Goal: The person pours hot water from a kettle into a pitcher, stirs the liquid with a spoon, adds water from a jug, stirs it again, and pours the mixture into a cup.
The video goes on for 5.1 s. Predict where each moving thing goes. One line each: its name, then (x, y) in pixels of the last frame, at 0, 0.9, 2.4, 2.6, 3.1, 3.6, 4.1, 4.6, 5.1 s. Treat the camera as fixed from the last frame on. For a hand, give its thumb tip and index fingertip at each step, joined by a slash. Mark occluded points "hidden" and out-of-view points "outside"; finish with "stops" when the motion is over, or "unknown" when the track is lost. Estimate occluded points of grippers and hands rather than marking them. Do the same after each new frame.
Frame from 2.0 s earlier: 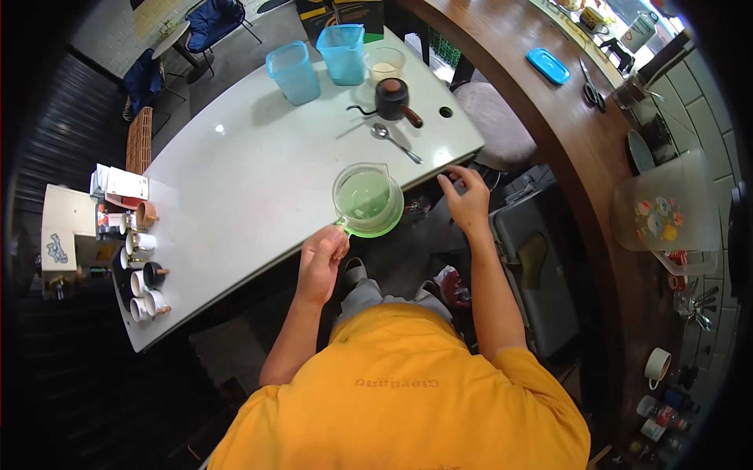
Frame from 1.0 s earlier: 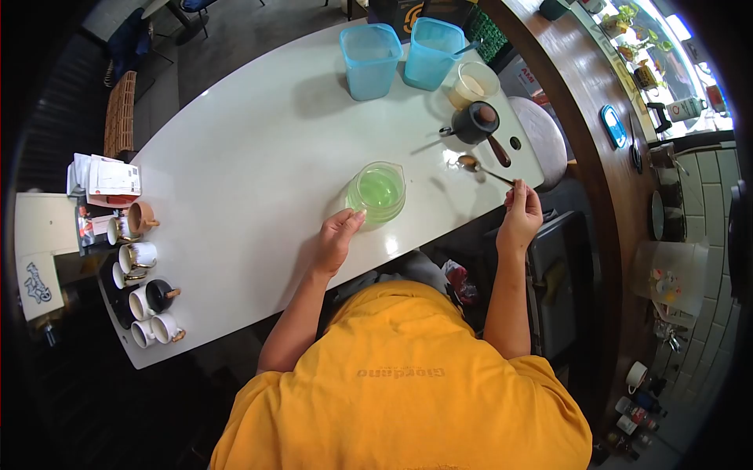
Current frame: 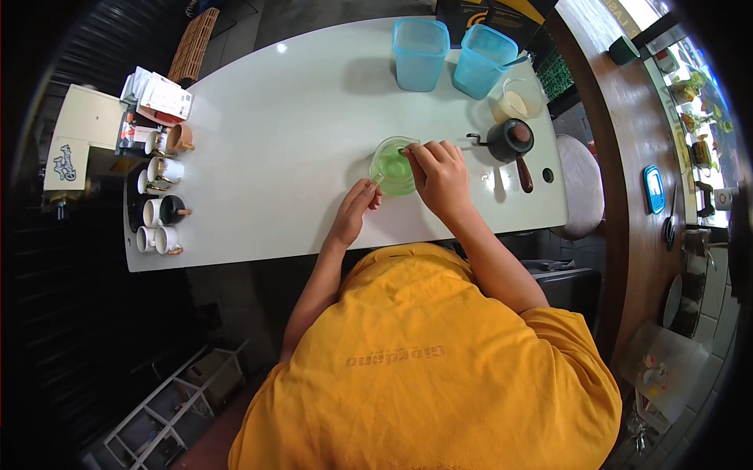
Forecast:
long metal spoon: (401, 153) (381, 156) (388, 166) (383, 157) (385, 156) (390, 154) (407, 178) (443, 169) (488, 180)
left hand: (370, 186)/(379, 197) (370, 191)/(380, 202) (371, 193)/(380, 203) (373, 194)/(380, 201) (378, 210)/(380, 203) stops
right hand: (412, 154)/(413, 150) (391, 159)/(389, 154) (389, 164)/(388, 159) (388, 157)/(386, 151) (391, 155)/(391, 151) (399, 156)/(401, 152) (427, 210)/(426, 197) (473, 208)/(471, 200) (503, 205)/(504, 198)

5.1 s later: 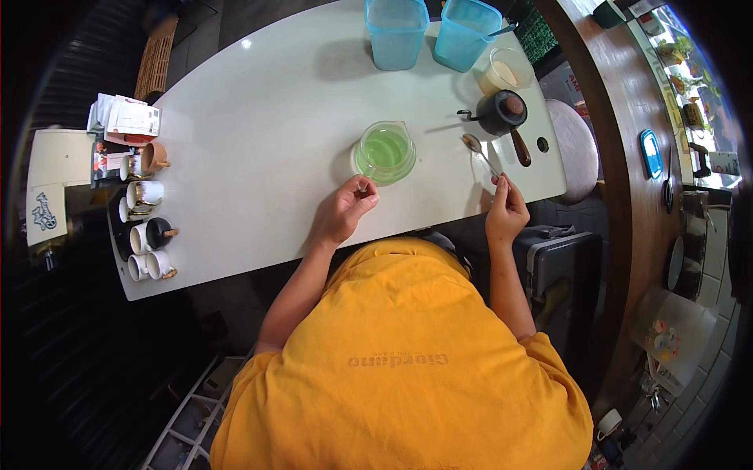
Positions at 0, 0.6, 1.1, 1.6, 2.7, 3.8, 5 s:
glass pitcher with green liquid: (385, 153) (387, 152) (402, 149) (416, 145) (406, 146) (318, 161) (256, 198)
left hand: (375, 200)/(375, 195) (363, 181)/(373, 185) (403, 188)/(406, 188) (411, 207)/(408, 197) (291, 231)/(290, 221) (276, 265)/(276, 253) (179, 261)/(184, 251)
right hand: (502, 182)/(502, 174) (497, 179)/(502, 176) (498, 183)/(503, 177) (457, 186)/(464, 169) (434, 125)/(425, 113) (339, 124)/(326, 116) (277, 159)/(272, 147)

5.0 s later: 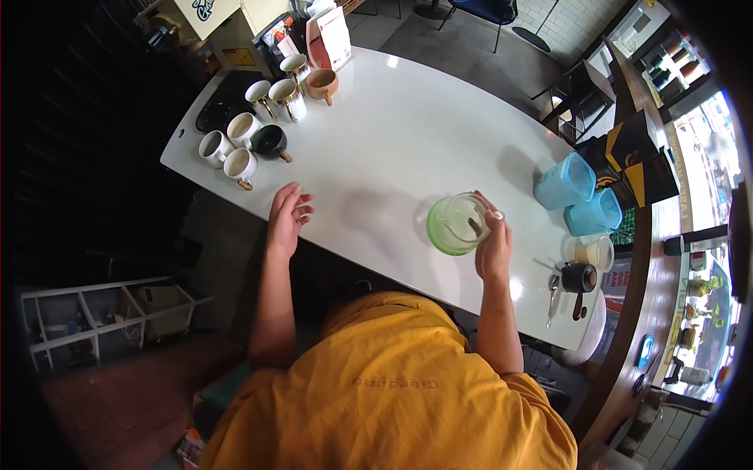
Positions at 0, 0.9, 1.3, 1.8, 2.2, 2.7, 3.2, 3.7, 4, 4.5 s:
glass pitcher with green liquid: (459, 223) (467, 222) (490, 225) (522, 223) (544, 202) (489, 119) (405, 86) (374, 88) (371, 92) (363, 104)
black cup with wooden handle: (269, 142) (271, 142) (292, 154) (352, 183) (393, 207) (385, 180) (377, 177) (375, 173) (378, 175) (375, 180)
left hand: (297, 190)/(300, 185) (279, 149)/(291, 151) (296, 171)/(306, 177) (340, 208)/(342, 224) (366, 218)/(364, 240) (343, 169)/(331, 195) (334, 168)/(324, 193) (336, 172)/(327, 195) (338, 174)/(330, 199) (331, 178)/(328, 204)
right hand: (490, 212)/(478, 196) (498, 234)/(494, 214) (521, 231)/(512, 210) (542, 217)/(528, 200) (569, 192)/(553, 178) (523, 106)/(503, 102) (446, 74)/(437, 66) (413, 80)/(411, 64) (410, 86)/(410, 65) (405, 98)/(406, 73)

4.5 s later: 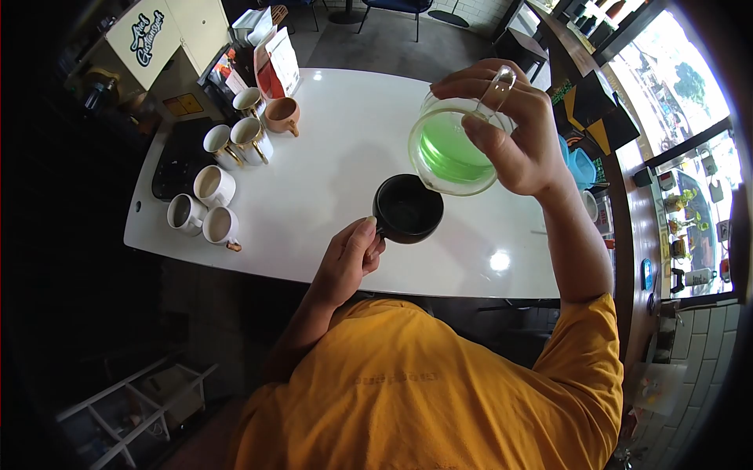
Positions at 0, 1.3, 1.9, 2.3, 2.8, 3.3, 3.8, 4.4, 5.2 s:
right hand: (475, 130)/(453, 98) (459, 127)/(443, 96) (463, 133)/(446, 97) (465, 136)/(449, 99) (477, 140)/(457, 105) (475, 136)/(457, 105) (466, 134)/(447, 102) stops

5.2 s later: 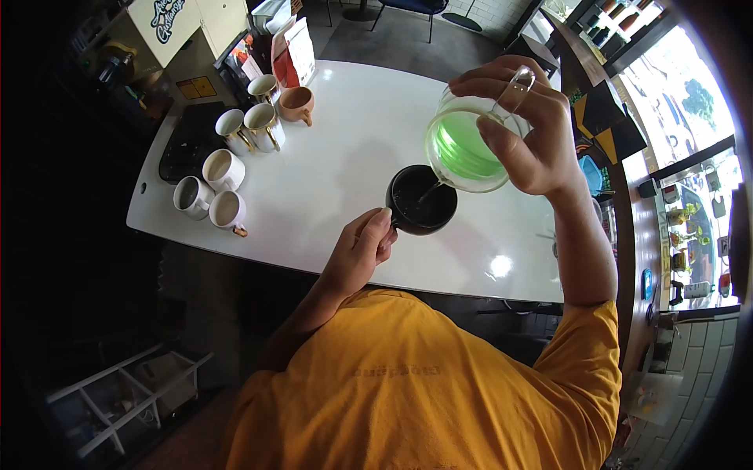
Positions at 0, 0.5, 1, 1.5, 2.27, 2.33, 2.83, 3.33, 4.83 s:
glass pitcher with green liquid: (472, 141) (471, 144) (467, 143) (467, 146) (473, 155) (474, 157) (485, 163) (491, 166) (467, 155)
black cup with wooden handle: (422, 200) (423, 200) (424, 201) (425, 204) (429, 211) (430, 213) (435, 214) hidden hidden
right hand: (490, 128)/(472, 98) (489, 131)/(473, 102) (485, 131)/(468, 100) (484, 135)/(471, 107) (491, 145)/(477, 114) (493, 146)/(477, 115) (502, 152)/(488, 119) (510, 155)/(487, 115) (487, 142)/(463, 102)

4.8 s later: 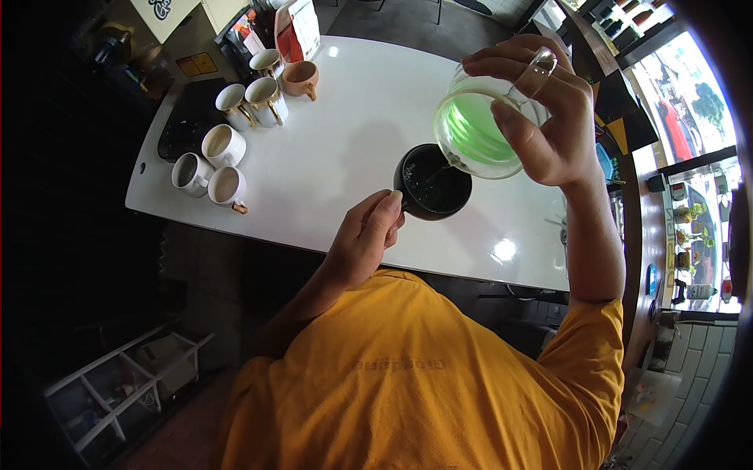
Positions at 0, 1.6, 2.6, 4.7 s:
right hand: (508, 112)/(481, 69) (500, 110)/(476, 68) (504, 118)/(483, 76) (493, 123)/(468, 77)

